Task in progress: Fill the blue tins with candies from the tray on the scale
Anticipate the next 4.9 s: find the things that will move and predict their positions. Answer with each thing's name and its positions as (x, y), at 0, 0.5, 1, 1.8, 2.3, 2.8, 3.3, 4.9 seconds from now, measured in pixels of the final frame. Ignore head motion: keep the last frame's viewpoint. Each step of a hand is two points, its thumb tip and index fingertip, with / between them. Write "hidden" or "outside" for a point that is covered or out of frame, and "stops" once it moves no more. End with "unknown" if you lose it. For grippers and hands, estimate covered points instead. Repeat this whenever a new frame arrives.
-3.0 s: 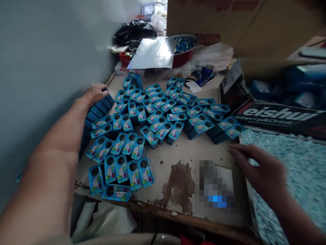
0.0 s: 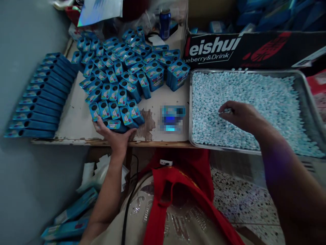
blue candy tin: (173, 114) (173, 114) (203, 97) (194, 97) (174, 111) (172, 111) (172, 111) (198, 101)
handful of pale blue candies: (228, 111) (222, 104) (244, 82) (224, 106) (217, 114) (227, 115) (200, 103) hidden
left hand: (136, 128)/(99, 115) (150, 130)/(136, 118) (198, 107)/(202, 92) (192, 106)/(194, 92) (171, 118)/(169, 98) (165, 103)/(163, 94) (163, 113)/(166, 99) (188, 104)/(199, 99)
right hand: (222, 115)/(222, 114) (215, 94)/(220, 102) (256, 52)/(233, 79) (230, 90)/(226, 99) (215, 117)/(212, 115) (221, 110)/(226, 111) (198, 107)/(189, 110) (196, 104)/(197, 105)

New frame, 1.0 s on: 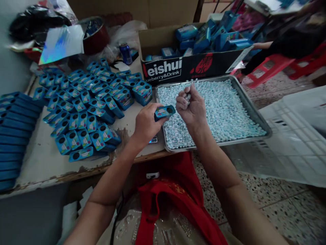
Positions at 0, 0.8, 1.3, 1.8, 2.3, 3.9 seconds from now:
blue candy tin: (165, 112) (158, 114) (144, 128) (139, 131) (139, 131) (161, 116)
handful of pale blue candies: (187, 97) (186, 115) (185, 121) (189, 122) (163, 117) hidden
left hand: (165, 120)/(163, 108) (160, 120)/(157, 109) (144, 134)/(137, 118) (131, 125)/(128, 118) (135, 133)/(134, 120) (157, 119)/(164, 113)
right hand: (184, 78)/(181, 95) (185, 101)/(186, 108) (185, 124)/(182, 123) (184, 118)/(189, 118) (163, 121)/(157, 125) (162, 118)/(163, 119)

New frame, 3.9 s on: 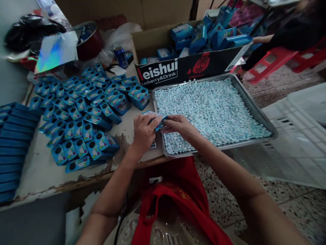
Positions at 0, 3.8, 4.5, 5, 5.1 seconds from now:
blue candy tin: (158, 122) (15, 104) stops
blue candy tin: (104, 142) (104, 142) (146, 127) (172, 110) (174, 111)
handful of pale blue candies: hidden (193, 117) (192, 117) (189, 99) (186, 103)
left hand: (154, 124)/(162, 118) (113, 137)/(113, 119) (147, 132)/(140, 121) (175, 116)/(170, 104) (178, 117)/(174, 104)
right hand: (159, 123)/(161, 124) (186, 107)/(187, 113) (186, 102)/(196, 111) (190, 72)/(175, 86) (194, 73)/(179, 87)

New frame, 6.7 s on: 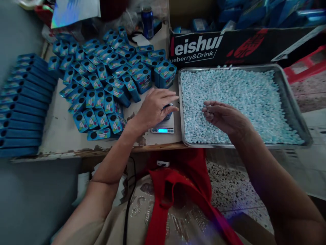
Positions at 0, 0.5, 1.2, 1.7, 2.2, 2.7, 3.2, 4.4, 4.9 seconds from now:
blue candy tin: (168, 112) (168, 112) (168, 112) (175, 105) (178, 99) (171, 99) (161, 114) (169, 116) (173, 109)
left hand: (178, 108)/(178, 99) (153, 109)/(152, 96) (149, 111)/(139, 92) (171, 110)/(179, 102) (174, 108)/(183, 103) (173, 103)/(168, 94) (161, 118)/(155, 102) (162, 124)/(173, 105) (165, 112)/(176, 103)
right hand: (204, 108)/(205, 104) (193, 107)/(199, 110) (201, 94)/(203, 95) (193, 94)/(189, 103) (195, 95)/(191, 100) (193, 102)/(192, 99) (192, 111)/(189, 103) (194, 116)/(198, 110) (184, 103)/(180, 105)

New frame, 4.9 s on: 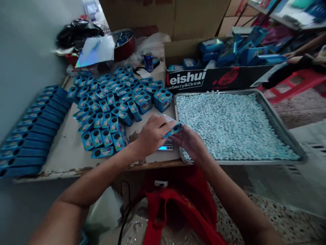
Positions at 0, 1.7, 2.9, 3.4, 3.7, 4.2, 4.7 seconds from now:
blue candy tin: (171, 128) hidden (60, 87) stops
blue candy tin: (134, 109) (134, 109) (134, 109) (134, 109) (134, 109) (173, 125) (195, 122)
handful of pale blue candies: hidden hidden hidden hidden (218, 126) (206, 118) (208, 116)
right hand: (180, 123)/(177, 124) (151, 111)/(149, 110) (192, 129)/(190, 123) (199, 127)/(199, 128) (212, 115)/(215, 119) (214, 99)/(196, 112) (220, 93)/(201, 95)

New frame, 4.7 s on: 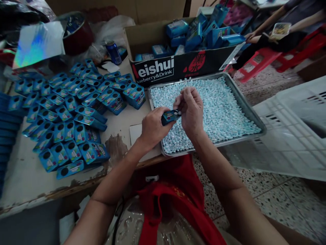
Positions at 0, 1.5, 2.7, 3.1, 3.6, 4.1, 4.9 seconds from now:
blue candy tin: (171, 117) (139, 133) stops
handful of pale blue candies: (179, 111) (194, 112) hidden hidden hidden hidden hidden
left hand: (173, 121)/(171, 112) (130, 133)/(122, 121) (131, 143)/(124, 130) (127, 139)/(121, 129) (129, 137)/(123, 127) (130, 140)/(124, 128) (127, 142)/(120, 129)
right hand: (185, 87)/(170, 90) (192, 109)/(193, 105) (144, 128)/(139, 132) (183, 115)/(180, 116) (183, 118)/(181, 121) (182, 133)/(180, 131) (129, 135)/(137, 130)

